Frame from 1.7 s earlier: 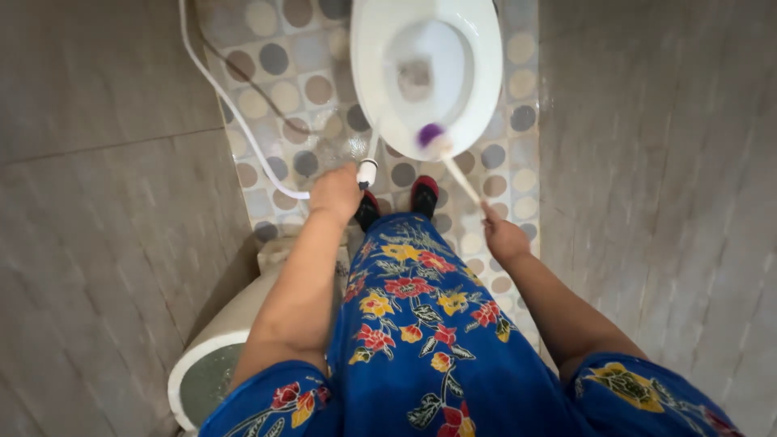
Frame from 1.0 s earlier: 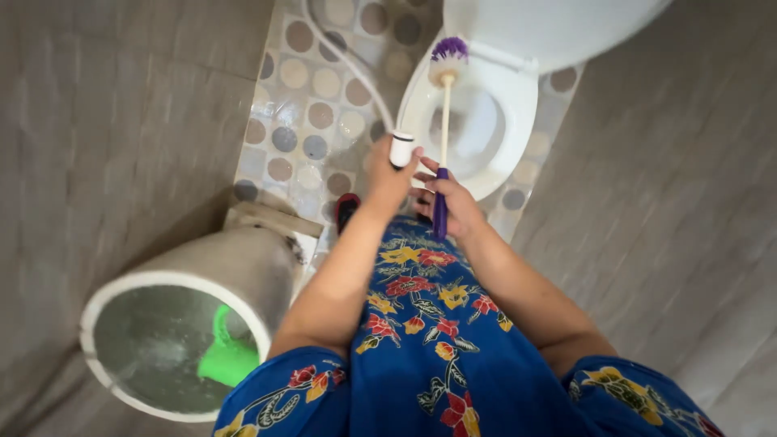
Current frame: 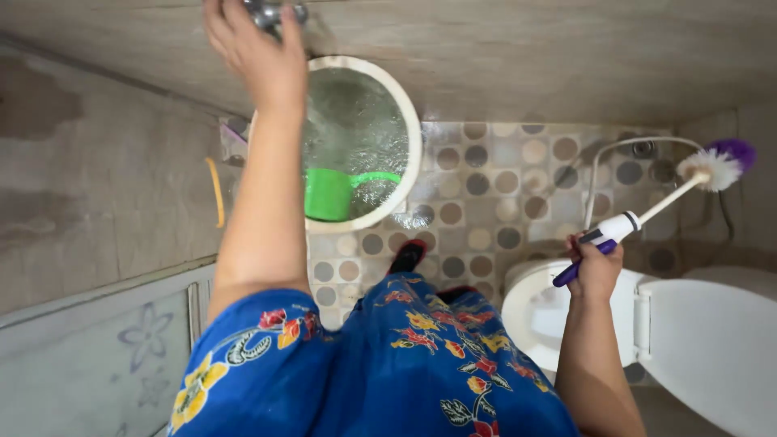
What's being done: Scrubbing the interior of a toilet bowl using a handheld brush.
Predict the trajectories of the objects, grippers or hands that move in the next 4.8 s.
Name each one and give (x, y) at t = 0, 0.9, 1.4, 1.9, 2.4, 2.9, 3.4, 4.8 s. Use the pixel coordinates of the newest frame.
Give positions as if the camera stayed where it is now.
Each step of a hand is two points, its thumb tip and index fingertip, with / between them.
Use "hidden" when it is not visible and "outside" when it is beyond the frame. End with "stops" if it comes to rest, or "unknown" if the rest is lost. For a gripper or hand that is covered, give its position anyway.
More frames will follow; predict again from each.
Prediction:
purple and white toilet brush: (656, 209) (553, 159) (494, 113) (544, 149) (593, 178) (574, 157) (581, 169) (587, 116)
white bidet sprayer with hose: (613, 229) (508, 188) (426, 176) (444, 167) (510, 170) (503, 187) (528, 174) (599, 98)
chrome faucet handle: (270, 12) (156, 13) (156, 13) hidden hidden hidden hidden hidden
left hand: (288, 15)/outside (254, 69)/(251, 22) (443, 176)/(458, 161) (453, 182)/(462, 164) (512, 169)/(533, 150) (478, 189)/(500, 169) (509, 178)/(527, 159) (579, 117)/(588, 83)
right hand: (581, 240)/(591, 233) (498, 208)/(511, 197) (441, 182)/(452, 162) (489, 188)/(504, 171) (506, 212)/(525, 198) (497, 197)/(515, 181) (524, 176)/(533, 168) (570, 143)/(586, 130)

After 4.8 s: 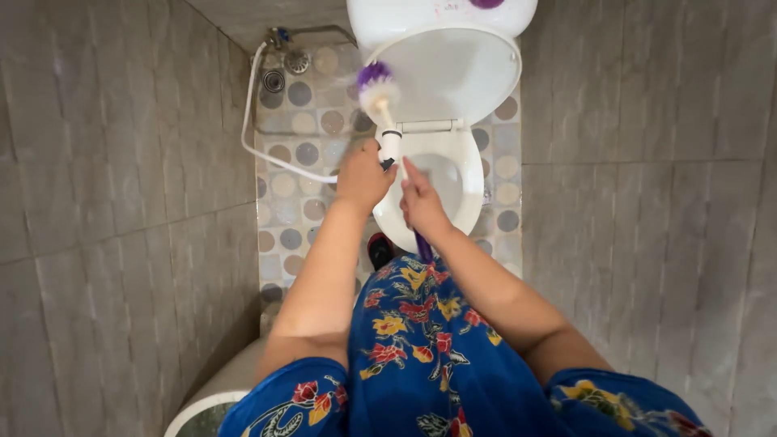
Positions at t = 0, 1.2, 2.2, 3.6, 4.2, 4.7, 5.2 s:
purple and white toilet brush: (398, 158) (430, 141) (443, 128) (454, 162) (406, 191) (410, 181) (438, 167)
white bidet sprayer with hose: (388, 148) (373, 151) (370, 155) (367, 179) (402, 190) (391, 189) (399, 192)
left hand: (393, 167)/(374, 150) (380, 174)/(364, 158) (373, 175)/(359, 161) (370, 193)/(357, 177) (399, 204)/(388, 194) (391, 205)/(380, 198) (395, 209)/(385, 198)
right hand: (408, 180)/(409, 160) (428, 166)/(425, 163) (444, 153)/(450, 128) (454, 155)/(449, 165) (418, 188)/(410, 189) (422, 202)/(422, 187) (432, 178)/(440, 164)

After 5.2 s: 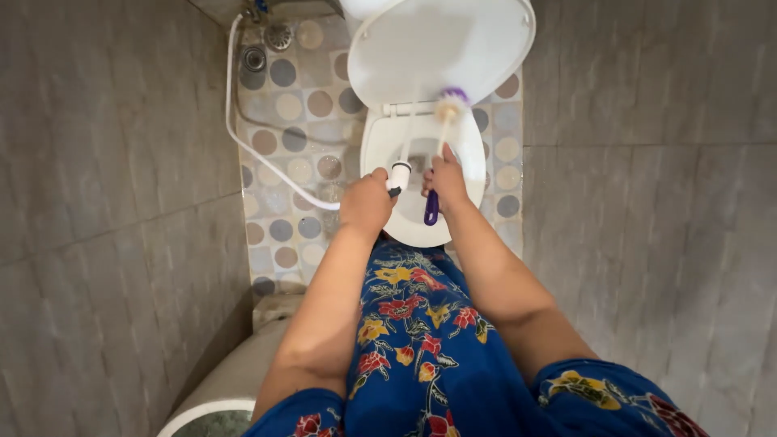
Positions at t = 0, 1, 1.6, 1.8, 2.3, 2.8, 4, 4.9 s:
purple and white toilet brush: (442, 148) (464, 111) (505, 108) (510, 106) (504, 111) (499, 115) (369, 132) (452, 154)
white bidet sprayer with hose: (398, 178) (388, 166) (440, 154) (439, 154) (428, 162) (423, 156) (322, 151) (329, 169)
left hand: (394, 197)/(383, 185) (386, 180)/(374, 167) (434, 169)/(424, 153) (432, 170)/(425, 152) (422, 186)/(416, 166) (417, 168)/(406, 151) (327, 166)/(310, 160) (336, 185)/(318, 175)
right hand: (436, 161)/(444, 144) (463, 119)/(461, 98) (506, 112)/(507, 94) (509, 110)/(509, 93) (503, 123)/(501, 119) (494, 117)/(497, 95) (367, 142)/(372, 118) (449, 156)/(448, 156)

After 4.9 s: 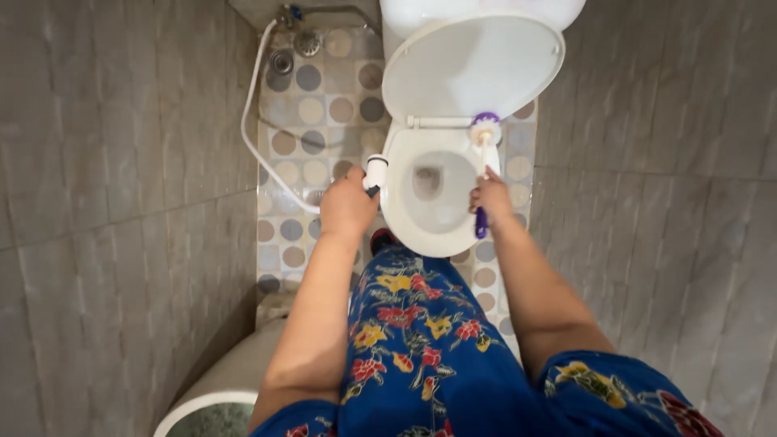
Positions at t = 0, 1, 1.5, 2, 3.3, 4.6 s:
purple and white toilet brush: (484, 170) (487, 103) (548, 121) (539, 136) (546, 127) (420, 172)
white bidet sprayer with hose: (375, 175) (388, 135) (443, 106) (502, 113) (502, 101) (337, 179)
left hand: (381, 190)/(364, 179) (390, 153)/(375, 143) (439, 123)/(427, 108) (485, 133)/(478, 120) (494, 120)/(481, 109) (346, 191)/(326, 187)
right hand: (481, 172)/(480, 172) (487, 148)/(492, 108) (535, 151)/(548, 120) (525, 162)/(538, 135) (533, 150)/(547, 120) (419, 184)/(422, 168)

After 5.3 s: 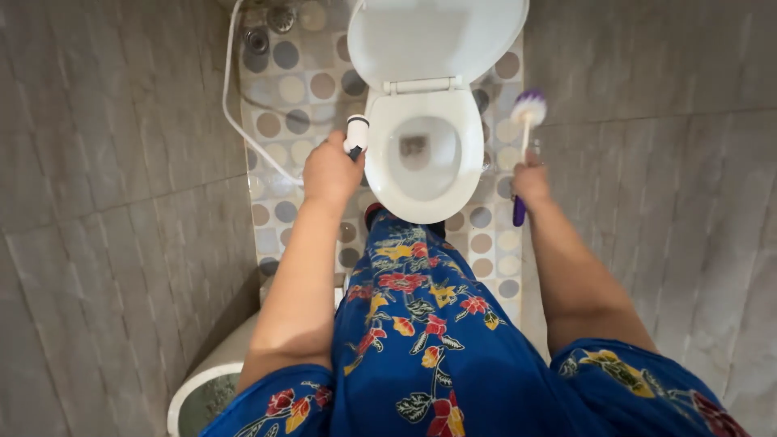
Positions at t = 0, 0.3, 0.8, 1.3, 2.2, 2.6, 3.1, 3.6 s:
purple and white toilet brush: (524, 153) (536, 85) (558, 154) (461, 215) (422, 160) (435, 157) (451, 203) (481, 221)
white bidet sprayer with hose: (356, 136) (352, 134) (339, 142) (375, 167) (387, 173) (391, 184) (389, 193) (407, 221)
white toilet lid: (437, 32) (437, 32) (433, 107) (430, 159) stops
left hand: (363, 152)/(344, 142) (359, 152)/(341, 144) (351, 155)/(335, 147) (380, 182)/(366, 173) (388, 188)/(375, 184) (390, 198)/(378, 189) (381, 206)/(375, 198) (397, 234)/(394, 226)
right hand: (518, 164)/(522, 149) (527, 106)/(538, 76) (567, 185)/(562, 152) (481, 241)/(470, 218) (443, 186)/(429, 160) (449, 182)/(439, 160) (474, 227)/(463, 204) (477, 250)/(478, 225)

